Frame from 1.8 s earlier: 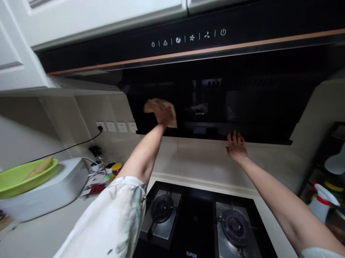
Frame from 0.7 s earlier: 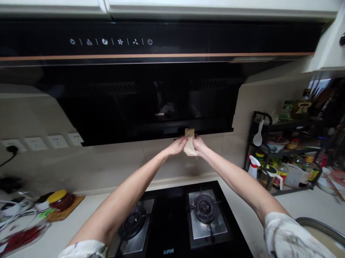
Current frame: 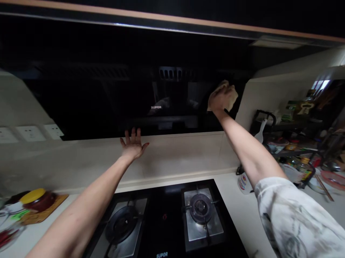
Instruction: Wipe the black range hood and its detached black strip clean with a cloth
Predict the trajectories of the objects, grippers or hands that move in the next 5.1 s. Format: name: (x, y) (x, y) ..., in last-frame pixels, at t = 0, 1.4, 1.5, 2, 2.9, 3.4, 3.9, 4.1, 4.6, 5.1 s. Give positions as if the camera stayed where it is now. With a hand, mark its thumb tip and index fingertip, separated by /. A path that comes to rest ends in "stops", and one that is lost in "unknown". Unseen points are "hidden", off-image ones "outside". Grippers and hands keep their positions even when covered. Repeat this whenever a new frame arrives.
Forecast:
tan cleaning cloth: (224, 97) (231, 97) (233, 93) (205, 95) (176, 90) (172, 81) (179, 77) (182, 85) (178, 87) (213, 94)
right hand: (218, 91)/(223, 85) (228, 90)/(229, 87) (230, 91)/(232, 86) (198, 95)/(194, 86) (172, 88)/(169, 82) (165, 87)/(162, 78) (176, 85)/(169, 79) (177, 91)/(172, 84) (174, 91)/(171, 87) (208, 85)/(211, 80)

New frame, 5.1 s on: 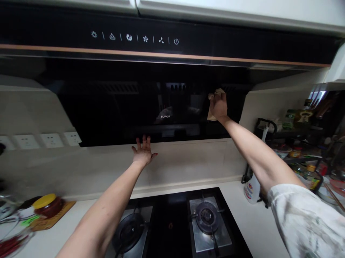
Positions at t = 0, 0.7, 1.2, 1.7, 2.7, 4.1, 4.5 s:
tan cleaning cloth: (216, 103) (203, 99) (207, 98) (205, 99) (206, 102) (229, 99) (224, 100)
right hand: (212, 96)/(214, 91) (211, 88)/(211, 86) (208, 89)/(211, 88) (203, 87)/(205, 90) (206, 90)/(212, 88) (232, 91)/(238, 90) (227, 90)/(232, 91)

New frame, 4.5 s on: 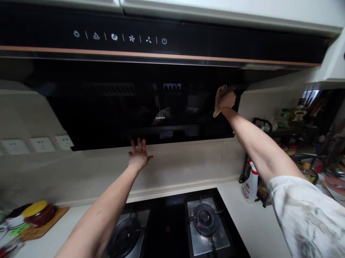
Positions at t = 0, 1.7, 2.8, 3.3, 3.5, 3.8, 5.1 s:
tan cleaning cloth: (220, 100) (221, 97) (209, 129) (182, 138) (192, 137) (222, 134) (232, 132)
right hand: (222, 90)/(227, 90) (220, 88)/(219, 89) (200, 131)/(200, 126) (177, 144)/(174, 143) (191, 146)/(188, 145) (221, 141)/(216, 140) (224, 138)/(225, 134)

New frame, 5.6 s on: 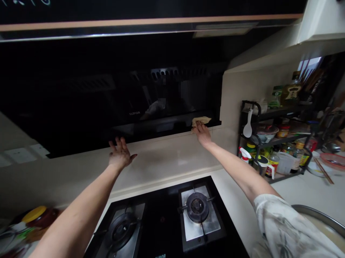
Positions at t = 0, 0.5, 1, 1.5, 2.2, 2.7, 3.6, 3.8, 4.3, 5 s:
tan cleaning cloth: (201, 123) (147, 130) (190, 124) (180, 125) (150, 125) (204, 117) (190, 122) (213, 120) (190, 128) (176, 136)
right hand: (196, 131)/(192, 128) (148, 141)/(140, 135) (191, 131)/(186, 124) (177, 132)/(175, 124) (146, 123)/(150, 124) (200, 109)/(204, 112) (189, 127)/(186, 121) (214, 125)/(214, 119) (191, 129)/(192, 128) (177, 135)/(176, 136)

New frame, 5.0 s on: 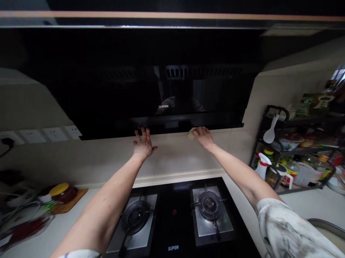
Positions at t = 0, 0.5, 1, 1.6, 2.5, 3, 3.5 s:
tan cleaning cloth: (195, 133) (201, 141) (171, 144) (167, 125) (92, 130) (120, 126) (77, 108)
left hand: (157, 146)/(147, 129) (167, 143)/(155, 129) (164, 138)/(164, 139) (177, 132)/(178, 128) (106, 127)/(102, 125) (107, 116)/(111, 117) (102, 99)/(99, 97)
right hand: (197, 132)/(195, 133) (203, 135)/(202, 133) (194, 130)/(192, 127) (193, 136)/(194, 125) stops

